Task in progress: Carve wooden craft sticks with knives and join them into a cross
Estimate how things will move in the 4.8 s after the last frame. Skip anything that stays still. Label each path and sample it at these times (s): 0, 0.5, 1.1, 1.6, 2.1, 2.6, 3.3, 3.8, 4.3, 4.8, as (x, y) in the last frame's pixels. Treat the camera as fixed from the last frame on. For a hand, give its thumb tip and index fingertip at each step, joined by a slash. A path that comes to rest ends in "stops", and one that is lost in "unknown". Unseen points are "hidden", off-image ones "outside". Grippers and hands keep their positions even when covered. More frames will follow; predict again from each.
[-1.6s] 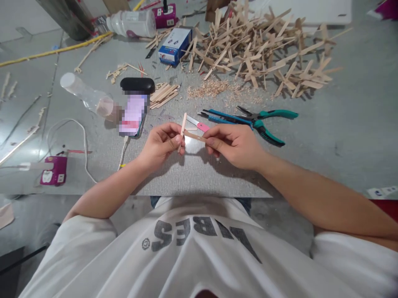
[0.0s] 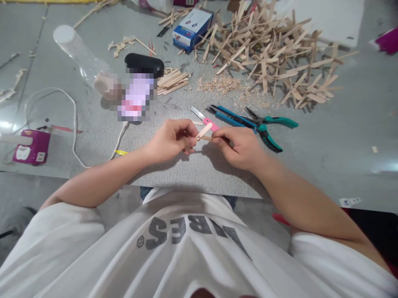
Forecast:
notched wooden craft stick: (199, 137) (200, 141) (201, 131) (200, 133) (196, 133) (205, 146) (205, 151) (199, 134) (201, 130) (205, 137)
notched wooden craft stick: (210, 139) (210, 144) (212, 134) (207, 139) (201, 138) (207, 149) (211, 142) (214, 135) (206, 140) (202, 143)
left hand: (198, 144)/(193, 140) (210, 153)/(194, 147) (199, 140)/(194, 138) (196, 139)/(194, 142) (189, 139)/(190, 142) (200, 147)/(198, 150) (202, 148)/(197, 150) (205, 138)/(193, 125) (204, 143)/(195, 132) (204, 145)/(199, 138)
right hand: (211, 140)/(211, 145) (209, 146)/(206, 150) (214, 137)/(216, 144) (206, 142)/(208, 149) (201, 140)/(204, 149) (206, 147)/(204, 151) (205, 153)/(201, 152) (218, 135)/(215, 135) (208, 139)/(210, 154) (203, 145)/(206, 159)

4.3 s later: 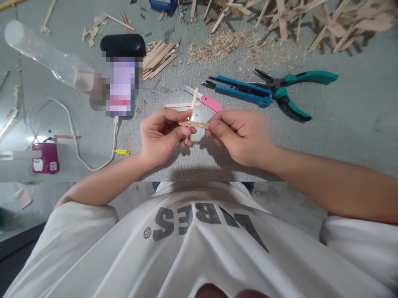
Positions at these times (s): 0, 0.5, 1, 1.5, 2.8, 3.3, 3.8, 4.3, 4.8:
notched wooden craft stick: (192, 114) (197, 122) (199, 123) (201, 126) (203, 120) (206, 117) (200, 115) (189, 109) (191, 109)
notched wooden craft stick: (200, 125) (197, 130) (197, 130) (197, 132) (197, 125) (201, 122) (196, 123) (187, 115) (189, 116)
left hand: (193, 130)/(188, 117) (195, 132)/(192, 125) (198, 132)/(190, 125) (200, 132)/(195, 128) (205, 133)/(198, 119) (204, 131)/(195, 119) (203, 128)/(189, 130) (202, 124)/(184, 125) (203, 123)/(186, 126)
right hand: (200, 124)/(208, 140) (195, 132)/(203, 146) (195, 133)/(202, 147) (196, 134)/(201, 148) (201, 127)/(202, 138) (201, 122)/(204, 134) (200, 125)/(206, 137) (216, 99)/(216, 106) (202, 114)/(196, 109)

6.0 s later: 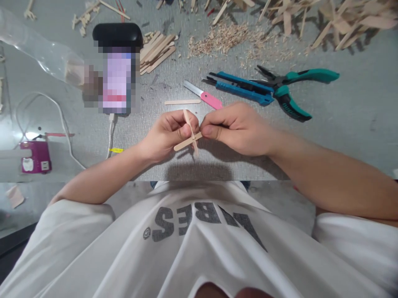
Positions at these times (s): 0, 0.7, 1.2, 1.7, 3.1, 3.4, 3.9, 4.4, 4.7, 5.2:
notched wooden craft stick: (192, 134) (165, 93) (177, 97) (176, 96) (184, 109) (184, 111) (190, 119) (188, 125) (190, 127) (192, 129)
notched wooden craft stick: (193, 139) (207, 124) (199, 128) stops
blue utility knife: (241, 88) (241, 88) (240, 82) (242, 63) (210, 116) (210, 118) (213, 122) (213, 126) (214, 127) (216, 128)
left hand: (205, 126)/(188, 135) (170, 75)/(158, 95) (178, 97)/(160, 96) (180, 96)/(166, 108) (190, 112)/(183, 132) (194, 115)/(187, 138) (200, 128)/(182, 145) (197, 134)/(173, 149) (195, 141)/(181, 151) (197, 142)/(186, 151)
right hand: (196, 133)/(206, 144) (214, 116)/(225, 123) (225, 94)/(231, 83) (226, 89)/(237, 73) (212, 130)/(210, 118) (210, 133)/(211, 123) (210, 139)/(216, 127) (209, 141)/(219, 129) (211, 142)/(220, 130) (211, 145)/(221, 129)

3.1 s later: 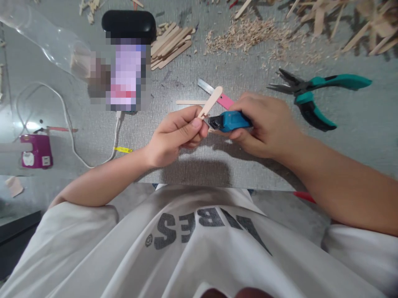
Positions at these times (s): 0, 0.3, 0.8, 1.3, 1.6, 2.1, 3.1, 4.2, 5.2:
notched wooden craft stick: (205, 112) (205, 114) (209, 123) (206, 129) (208, 131) (210, 134) (212, 135) stops
blue utility knife: (235, 122) (235, 124) (239, 129) (238, 133) (239, 135) (241, 136) (245, 139) (241, 142) (242, 140)
left hand: (214, 116)/(199, 136) (217, 120)/(203, 143) (223, 135)/(196, 151) (218, 141)/(186, 154) (215, 148)/(193, 156) (216, 150)/(200, 156) (218, 158)/(198, 163) (214, 155)/(203, 164) (214, 155)/(197, 163)
right hand: (230, 136)/(224, 121) (228, 139)/(225, 126) (227, 146)/(231, 131) (226, 147)/(234, 134) (229, 149)/(235, 135) (228, 153)/(237, 133) (230, 155)/(237, 134) (228, 154)/(235, 137) (229, 154)/(234, 136)

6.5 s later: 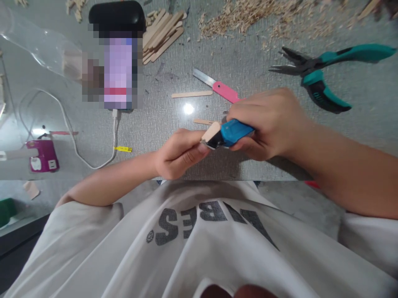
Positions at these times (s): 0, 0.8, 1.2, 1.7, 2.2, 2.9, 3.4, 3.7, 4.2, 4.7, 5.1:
notched wooden craft stick: (207, 137) (194, 102) (198, 106) (201, 107) (202, 108) (203, 110) (201, 108) (201, 103) (192, 97) (184, 85) (187, 90)
blue utility knife: (238, 132) (246, 87) (239, 106) (240, 107) (240, 107) (241, 108) (243, 107) (247, 104) (252, 77) (252, 77) (266, 78)
left hand: (209, 156)/(194, 160) (203, 108)/(191, 134) (204, 111)/(204, 131) (206, 110)/(204, 133) (213, 114)/(203, 137) (216, 117)/(203, 139) (214, 117)/(202, 136) (206, 110)/(199, 134) (199, 100)/(193, 125) (191, 92)/(197, 108) (191, 87)/(190, 116)
right hand: (228, 145)/(236, 130) (230, 100)/(235, 88) (225, 120)/(226, 108) (225, 121)/(233, 113) (229, 120)/(233, 113) (228, 120)/(236, 113) (228, 117)/(242, 115) (220, 110)/(250, 110) (226, 89)/(251, 82) (227, 88)/(244, 68) (214, 127)/(215, 127)

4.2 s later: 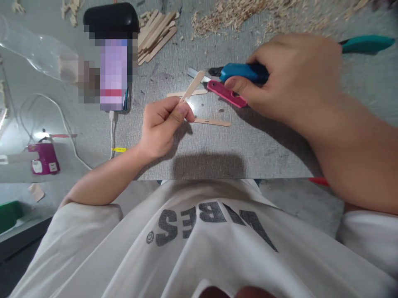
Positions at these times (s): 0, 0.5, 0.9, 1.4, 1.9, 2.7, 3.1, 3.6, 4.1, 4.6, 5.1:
notched wooden craft stick: (186, 96) (177, 84) (181, 89) (193, 99) (192, 103) (198, 101) (200, 104) (200, 104) (199, 110) (209, 115) (213, 132)
notched wooden craft stick: (210, 122) (210, 122) (208, 128) (217, 115) (217, 118) (227, 118) (227, 118) (231, 118) (230, 122) (212, 124) (209, 129)
blue utility knife: (246, 74) (246, 74) (258, 75) stops
left hand: (192, 98)/(189, 124) (183, 91)/(192, 107) (183, 86)/(185, 115) (197, 87)/(176, 126) (187, 108)/(171, 124) (194, 107)/(195, 123) (197, 111)/(197, 123) (197, 111)/(195, 123) (194, 118)/(193, 123) (199, 126)/(201, 123) (203, 136)/(203, 135)
right hand: (222, 87)/(248, 79) (223, 86)/(240, 65) (211, 126)/(213, 126) (217, 115)/(224, 116) (213, 119)/(216, 121) (221, 117)/(221, 122) (218, 116)/(218, 120) (213, 119)/(218, 121) (215, 122)/(208, 127) (211, 119)/(212, 120) (218, 122)/(213, 120)

